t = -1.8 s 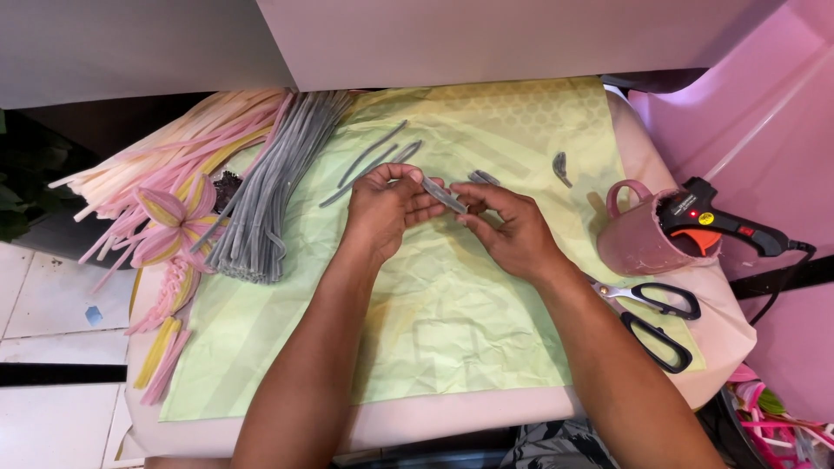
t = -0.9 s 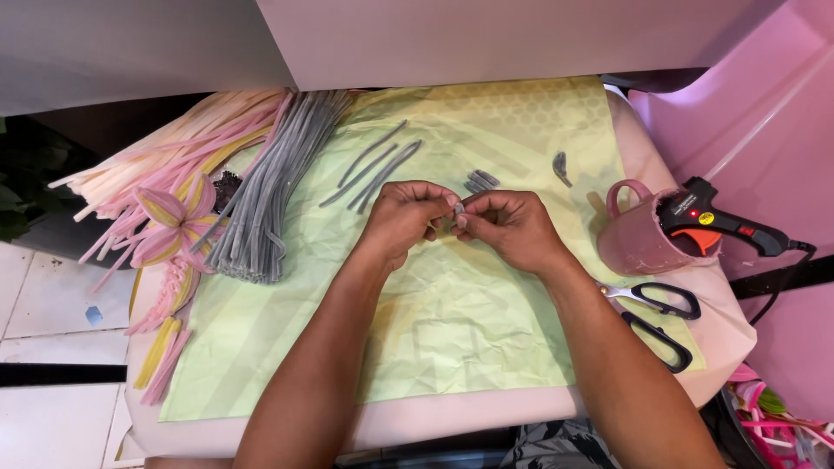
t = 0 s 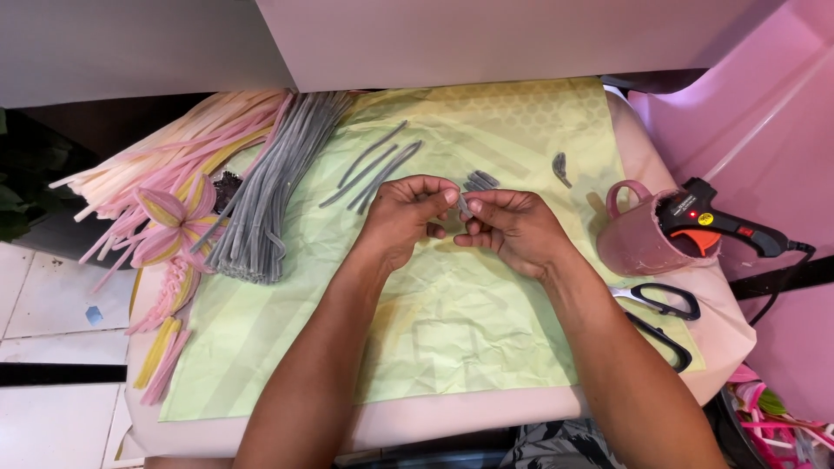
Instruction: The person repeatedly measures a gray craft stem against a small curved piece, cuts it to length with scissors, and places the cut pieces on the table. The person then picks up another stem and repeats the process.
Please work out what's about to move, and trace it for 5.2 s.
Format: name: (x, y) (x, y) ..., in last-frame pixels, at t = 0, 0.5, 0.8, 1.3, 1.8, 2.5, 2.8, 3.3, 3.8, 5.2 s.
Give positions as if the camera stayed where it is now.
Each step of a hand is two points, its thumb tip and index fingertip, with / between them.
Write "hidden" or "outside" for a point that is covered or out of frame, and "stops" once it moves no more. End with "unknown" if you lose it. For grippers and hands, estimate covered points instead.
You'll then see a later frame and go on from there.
folded gray pipe cleaner: (463, 206) (457, 205) (455, 202) (471, 186) (498, 179) (492, 175) stops
gray pipe cleaner piece: (388, 171) (388, 171) (388, 171) (388, 171) (388, 171) (378, 163) (408, 148) (487, 180) (489, 176) (461, 218)
left hand: (457, 195)/(455, 190) (450, 195)/(450, 191) (448, 193)/(447, 188) (450, 187)/(447, 179) (374, 198)/(362, 197) (358, 187)/(355, 186) (388, 176)/(385, 170) (444, 199)/(446, 197) (447, 199)/(449, 196) (456, 197)/(456, 190)
right hand: (470, 206)/(462, 199) (466, 215)/(459, 209) (465, 212)/(461, 215) (481, 191)/(474, 190) (507, 186)/(506, 185) (501, 181)/(496, 175) (486, 181)/(477, 174) (516, 159)/(510, 154) (511, 163)/(508, 149) (469, 208)/(468, 203)

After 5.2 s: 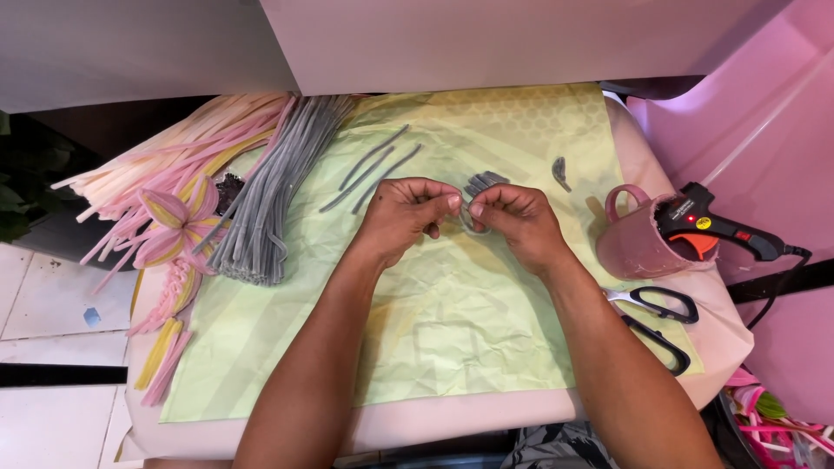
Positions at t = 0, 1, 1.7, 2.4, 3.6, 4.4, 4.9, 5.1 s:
gray pipe cleaner piece: (467, 219) (447, 184) (446, 186) (470, 194) (458, 192) (475, 214) stops
left hand: (459, 200)/(459, 192) (419, 171)/(421, 175) (420, 173)/(421, 176) (461, 219)/(462, 213) (444, 203)/(444, 202) (470, 217)/(466, 213) stops
right hand: (471, 210)/(471, 205) (469, 196)/(467, 181) (470, 200)/(470, 198) (470, 211)/(472, 203) (496, 190)/(494, 186) (469, 209)/(469, 190) stops

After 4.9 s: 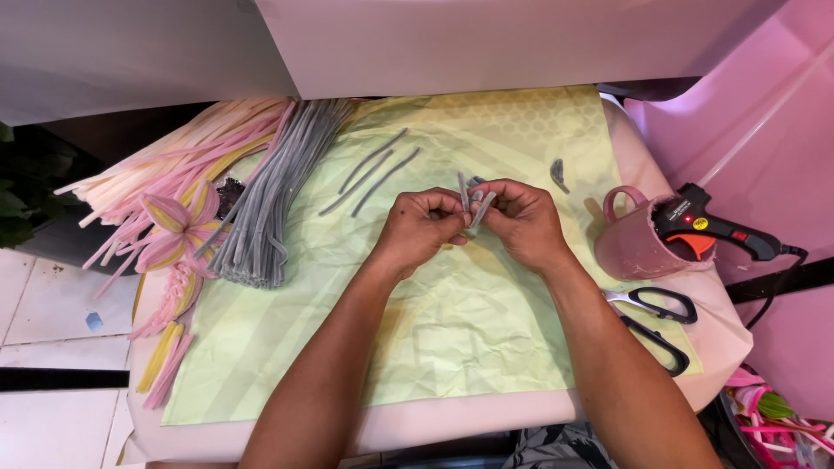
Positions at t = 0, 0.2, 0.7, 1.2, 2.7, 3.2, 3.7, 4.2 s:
gray pipe cleaner piece: (473, 219) (472, 217) (467, 216) (474, 200) (448, 197) (462, 211) (483, 205) (488, 204)
left hand: (471, 218)/(469, 216) (468, 218)/(464, 216) (462, 216)/(458, 218) (461, 207)/(460, 205) (459, 196)/(457, 205) (451, 227)/(448, 239) (459, 223)/(464, 225) (469, 225)/(467, 239)
right hand: (468, 209)/(469, 192) (470, 209)/(469, 189) (479, 219)/(477, 216) (481, 208)/(477, 202) (457, 223)/(457, 219) (458, 227)/(462, 222) (481, 204)/(479, 209) (472, 208)/(484, 227)

